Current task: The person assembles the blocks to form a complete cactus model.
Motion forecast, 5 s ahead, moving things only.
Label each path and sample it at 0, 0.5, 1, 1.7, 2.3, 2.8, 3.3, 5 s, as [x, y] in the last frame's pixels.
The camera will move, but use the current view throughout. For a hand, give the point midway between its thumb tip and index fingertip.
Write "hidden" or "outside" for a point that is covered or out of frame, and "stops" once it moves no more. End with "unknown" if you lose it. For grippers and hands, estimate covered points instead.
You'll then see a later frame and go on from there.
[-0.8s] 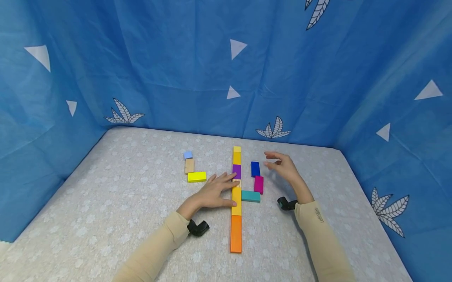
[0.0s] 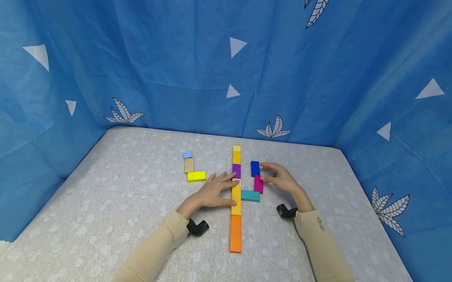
bright yellow rectangular block: [196, 176] [196, 176] [196, 176] [196, 176] [196, 176] [196, 176] [197, 176] [209, 174]

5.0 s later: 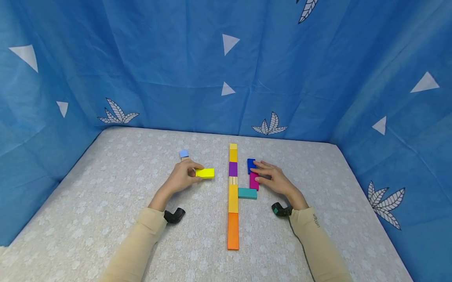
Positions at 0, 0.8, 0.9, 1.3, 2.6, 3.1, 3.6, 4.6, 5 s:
bright yellow rectangular block: [205, 173] [214, 175] [215, 175] [217, 176] stops
left hand: [201, 175] [210, 176] [211, 176] [214, 177] [217, 178] [217, 178] [206, 164] [181, 166] [181, 166]

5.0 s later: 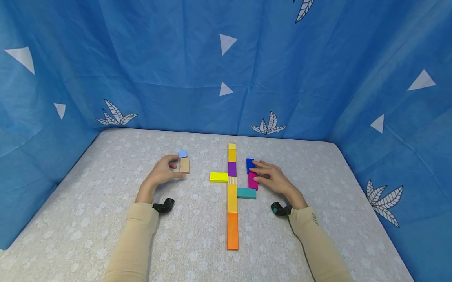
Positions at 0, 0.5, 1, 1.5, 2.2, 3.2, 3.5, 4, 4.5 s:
natural wood rectangular block: [184, 164] [185, 165] [185, 165] [185, 164] [193, 161] [207, 162] [209, 163] [211, 164] [212, 165]
left hand: [180, 167] [181, 167] [181, 166] [180, 165] [187, 160] [203, 161] [205, 163] stops

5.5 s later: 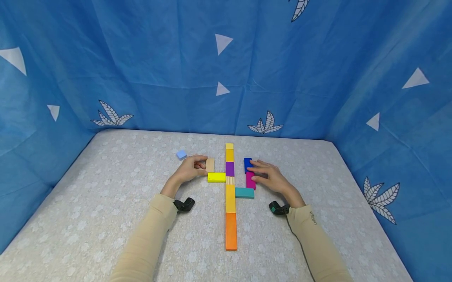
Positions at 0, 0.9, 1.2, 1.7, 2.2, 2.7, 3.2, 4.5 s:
small light blue block: [182, 155] [182, 155] [182, 155] [182, 155] [182, 154] [181, 155] [184, 153] [205, 152]
left hand: [206, 166] [186, 152] [176, 152] [175, 154] [176, 155] [177, 156] [180, 154] [201, 152]

